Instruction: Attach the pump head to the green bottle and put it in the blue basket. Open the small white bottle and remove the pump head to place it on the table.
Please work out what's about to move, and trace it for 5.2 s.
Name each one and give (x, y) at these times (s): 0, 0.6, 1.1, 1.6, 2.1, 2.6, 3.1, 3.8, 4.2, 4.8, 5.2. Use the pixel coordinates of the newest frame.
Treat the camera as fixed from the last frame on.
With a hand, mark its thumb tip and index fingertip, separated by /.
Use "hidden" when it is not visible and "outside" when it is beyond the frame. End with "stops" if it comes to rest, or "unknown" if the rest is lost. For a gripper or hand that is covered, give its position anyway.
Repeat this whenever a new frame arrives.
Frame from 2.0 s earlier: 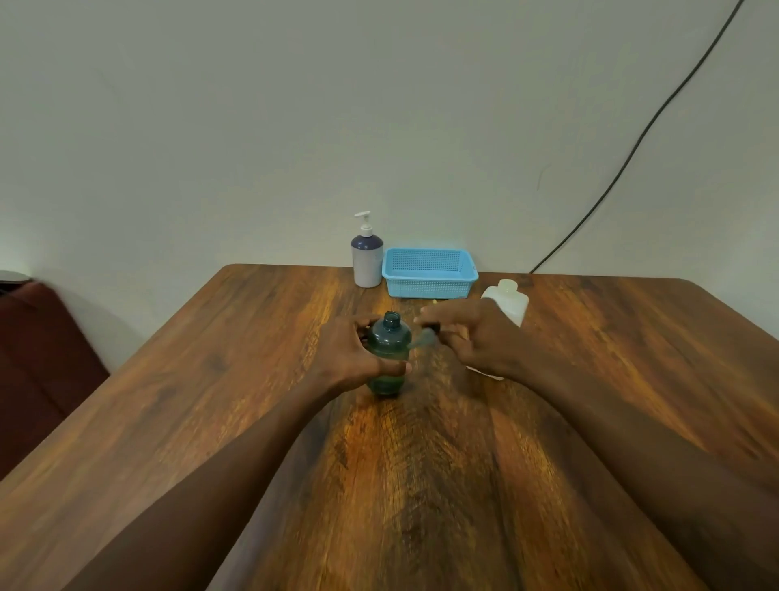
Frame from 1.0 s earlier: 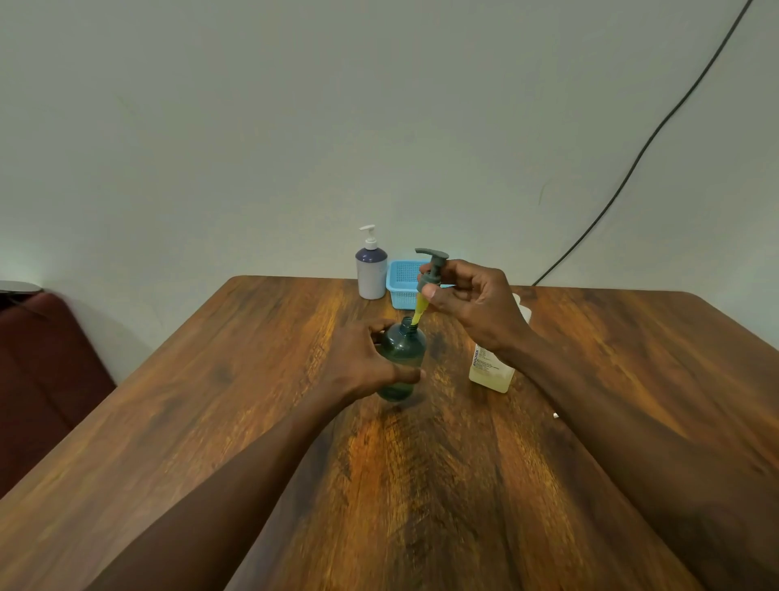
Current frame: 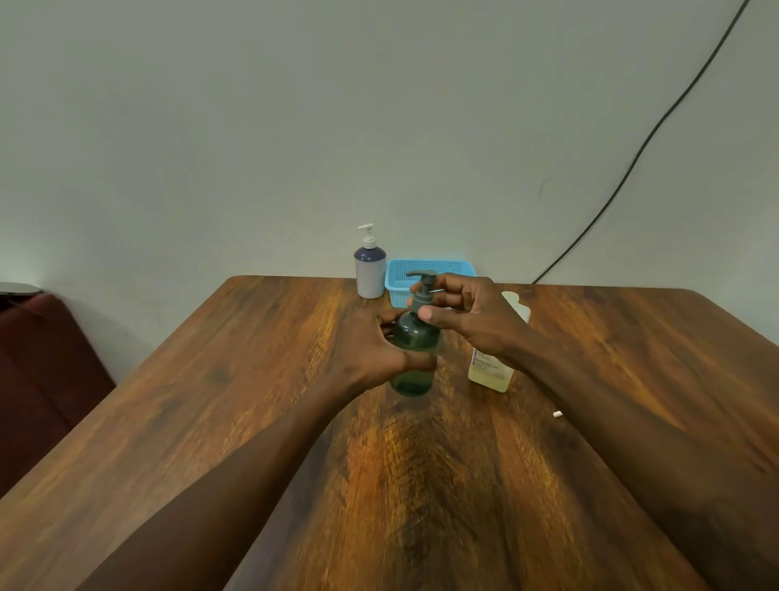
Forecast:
green bottle: (414, 352) (418, 343) (416, 336) (414, 327) (412, 320) (403, 284) (403, 246) (414, 262) stops
dark green pump head: (424, 288) (430, 277) (428, 271) (428, 267) (423, 261) (411, 232) (408, 207) (416, 230) (414, 238) (413, 244) (413, 244)
left hand: (438, 358)/(420, 315) (448, 347)/(417, 302) (443, 338)/(411, 295) (440, 332)/(411, 291) (437, 324)/(409, 287) (430, 290)/(407, 266) (428, 245)/(403, 233) (428, 267)/(411, 259) (425, 276)/(406, 265) (385, 250)/(350, 240) (386, 268)/(356, 251)
right hand: (420, 314)/(416, 288) (416, 284)/(425, 268) (412, 290)/(420, 249) (414, 291)/(422, 241) (403, 285)/(404, 259) (394, 257)/(404, 218) (403, 230)/(404, 206) (410, 252)/(415, 234) (409, 259)/(414, 241) (402, 244)/(412, 215) (391, 245)/(398, 219)

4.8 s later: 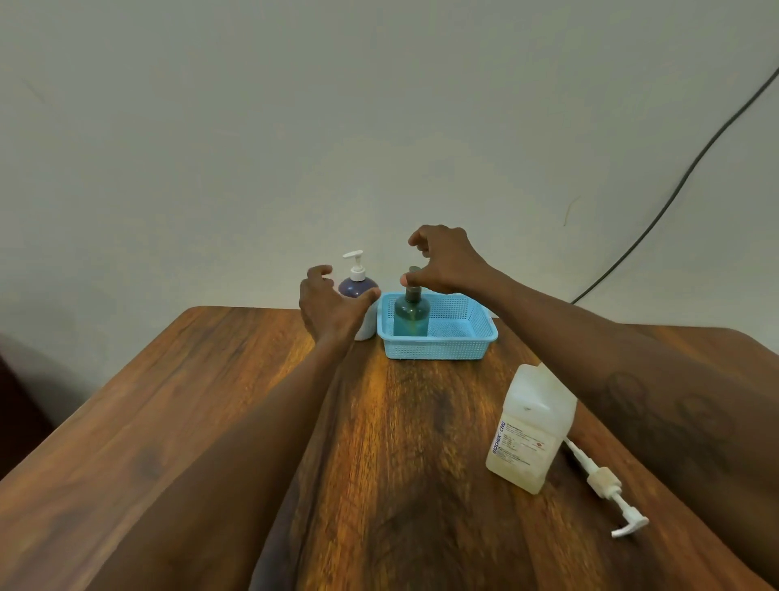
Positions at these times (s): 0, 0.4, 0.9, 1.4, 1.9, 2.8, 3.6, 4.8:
small white bottle with purple top: (360, 306) (358, 309) (367, 312) (380, 392) (377, 426) (391, 491) (345, 457) (419, 478)
small white pump head: (357, 264) (357, 264) (372, 247) (383, 297) (391, 330) (430, 417) (511, 412) (475, 524)
left hand: (377, 287)/(333, 272) (377, 306)/(342, 283) (397, 308)/(354, 263) (402, 385)/(384, 336) (406, 415)/(379, 355) (412, 505)/(414, 413) (369, 461)/(349, 387) (444, 485)/(411, 394)
right hand: (400, 281)/(412, 243) (386, 283)/(394, 248) (360, 273)/(377, 256) (371, 327)/(376, 317) (360, 357)/(382, 342) (433, 447)/(411, 417) (492, 415)/(507, 395) (516, 425)/(554, 402)

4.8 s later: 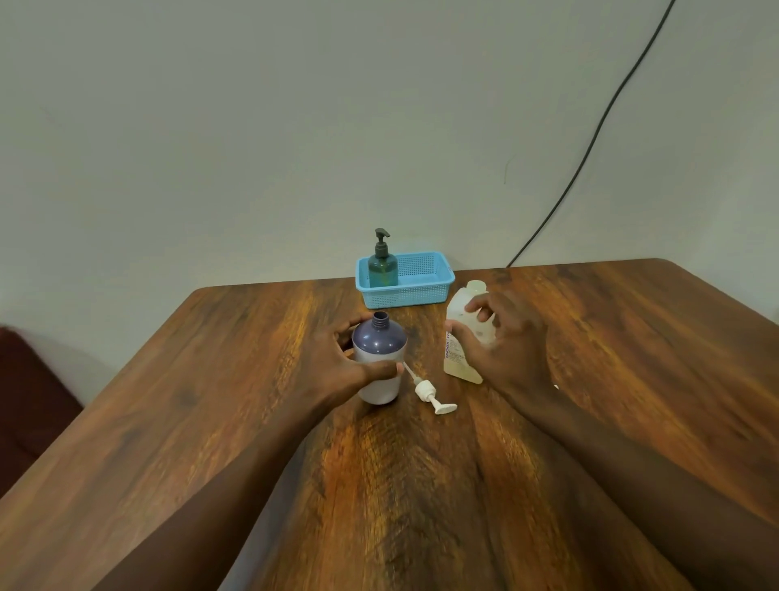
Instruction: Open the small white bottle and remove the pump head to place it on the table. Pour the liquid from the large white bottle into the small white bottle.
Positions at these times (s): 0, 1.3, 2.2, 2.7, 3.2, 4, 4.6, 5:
small white bottle with purple top: (380, 359) (401, 340) (397, 341) (396, 343) (396, 347) stops
large white labeled bottle: (469, 333) (460, 273) (465, 260) (463, 258) (464, 254) (464, 252) (463, 248) (459, 245)
left hand: (401, 368)/(375, 312) (428, 340)/(393, 288) (421, 342)/(388, 290) (422, 344)/(390, 294) (420, 348)/(387, 297) (418, 351)/(387, 301) stops
right hand: (450, 323)/(476, 304) (446, 298)/(443, 246) (455, 291)/(434, 242) (453, 290)/(432, 242) (454, 286)/(432, 239) (454, 286)/(432, 242) (456, 281)/(430, 239) (453, 273)/(425, 242)

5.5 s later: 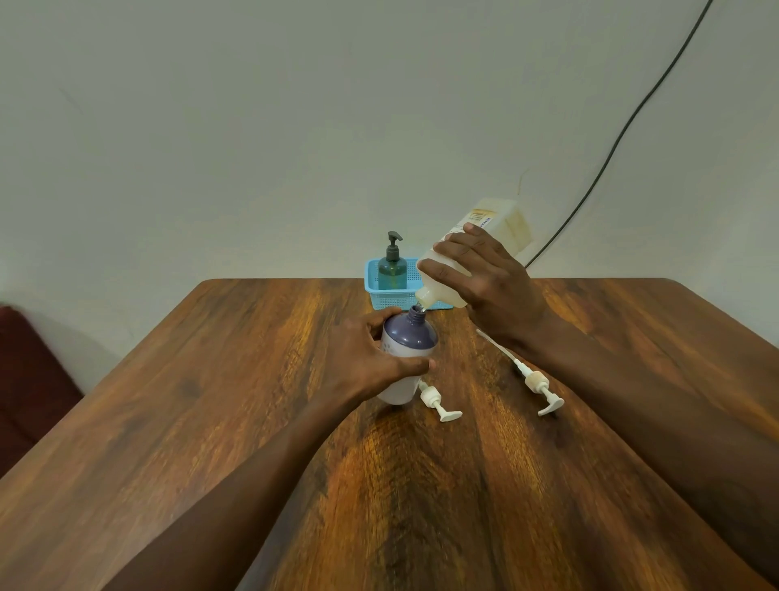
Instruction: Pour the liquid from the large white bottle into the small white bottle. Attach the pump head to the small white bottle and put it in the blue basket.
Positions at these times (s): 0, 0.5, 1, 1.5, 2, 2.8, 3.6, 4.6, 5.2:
small white bottle with purple top: (407, 356) (406, 359) (398, 360) (389, 367) (376, 372) (365, 373) (383, 358) (400, 358) (399, 333)
small white pump head: (432, 398) (432, 398) (432, 398) (432, 398) (431, 399) (425, 254) (390, 292) (400, 288) (407, 267)
large white labeled bottle: (476, 253) (471, 255) (464, 325) (467, 341) stops
left hand: (432, 362)/(407, 308) (432, 365)/(409, 311) (423, 367)/(397, 313) (411, 374)/(383, 319) (399, 378)/(372, 324) (387, 376)/(360, 327) (407, 360)/(379, 307) (415, 356)/(399, 314) (427, 328)/(397, 281)
right hand: (463, 273)/(433, 259) (460, 281)/(426, 264) (443, 333)/(465, 282) (447, 335)/(468, 282) (438, 393)/(409, 386) (421, 266)/(417, 244) (390, 304)/(384, 284) (409, 310)/(388, 281) (392, 265)/(389, 252)

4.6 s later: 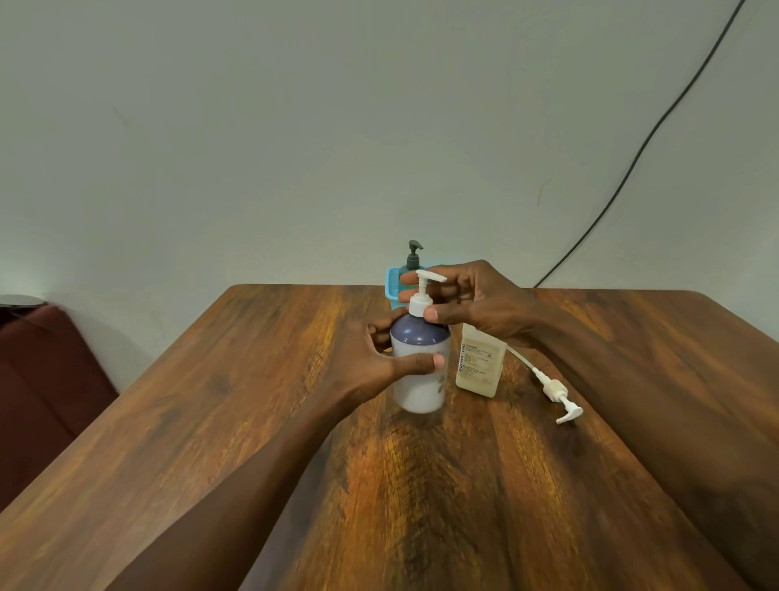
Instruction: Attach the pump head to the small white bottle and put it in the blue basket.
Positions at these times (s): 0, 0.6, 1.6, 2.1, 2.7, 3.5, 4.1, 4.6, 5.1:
small white bottle with purple top: (420, 361) (420, 337) (422, 314) (421, 307) (428, 292) (444, 243) (447, 267) stops
small white pump head: (422, 294) (429, 273) (427, 247) (424, 244) (435, 234) (445, 199) (448, 234) (446, 246) (446, 246)
blue plastic basket: (416, 286) (416, 286) (416, 286) (416, 286) (416, 286) (416, 286) (416, 286) (416, 286) (435, 273)
left hand: (434, 359)/(420, 319) (446, 333)/(419, 288) (453, 304)/(425, 267) (450, 295)/(418, 263) (457, 280)/(422, 255) (467, 239)/(438, 220) (458, 260)/(438, 236) (434, 273)/(437, 263) (416, 299)/(415, 293)
right hand: (429, 315)/(409, 287) (414, 272)/(411, 260) (409, 269)/(427, 249) (431, 225)/(439, 214) (419, 218)/(443, 223) (439, 212)/(445, 208) (441, 245)/(446, 243) (441, 257)/(449, 249) (448, 301)/(450, 297)

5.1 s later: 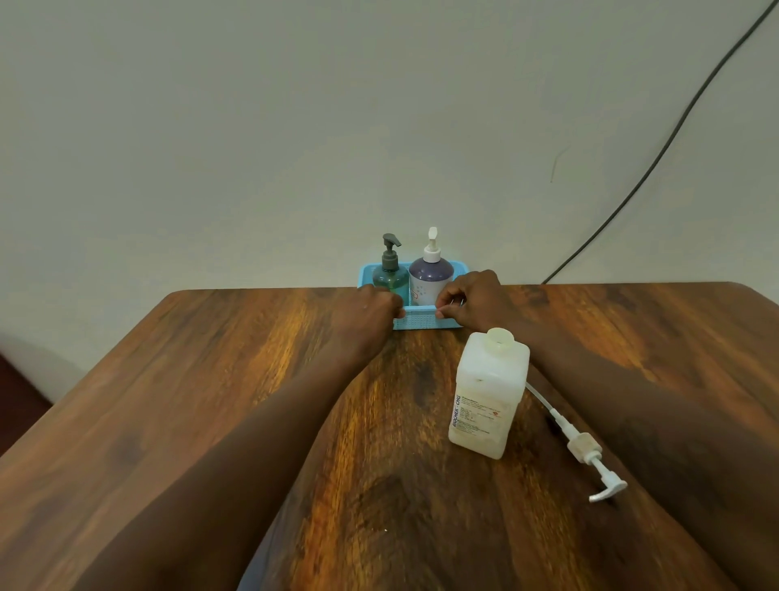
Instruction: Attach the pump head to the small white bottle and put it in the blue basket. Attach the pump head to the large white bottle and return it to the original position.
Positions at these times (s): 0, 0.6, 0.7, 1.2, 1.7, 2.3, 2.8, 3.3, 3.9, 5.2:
large white labeled bottle: (489, 394) (489, 394) (489, 394) (484, 390) (473, 398) (410, 385) (399, 386) (433, 374) (440, 371) (447, 371)
long white pump head with beige collar: (584, 447) (584, 447) (584, 447) (578, 445) (558, 436) (532, 212) (529, 193) (486, 236) (466, 263) (457, 271)
left hand: (396, 313)/(394, 304) (433, 297)/(422, 284) (452, 312)/(443, 295) (518, 424)/(482, 337) (498, 418)/(469, 350) (447, 400)/(400, 327) (435, 400)/(387, 328) (470, 389)/(420, 308) (490, 357)/(440, 288) (482, 361)/(444, 298)
right hand: (437, 313)/(439, 308) (464, 317)/(462, 307) (479, 330)/(482, 324) (595, 447)/(562, 461) (569, 455)/(537, 445) (545, 213)/(538, 189) (551, 179)/(534, 170) (491, 232)/(486, 219) (463, 295)/(470, 264) (467, 290)/(452, 252)

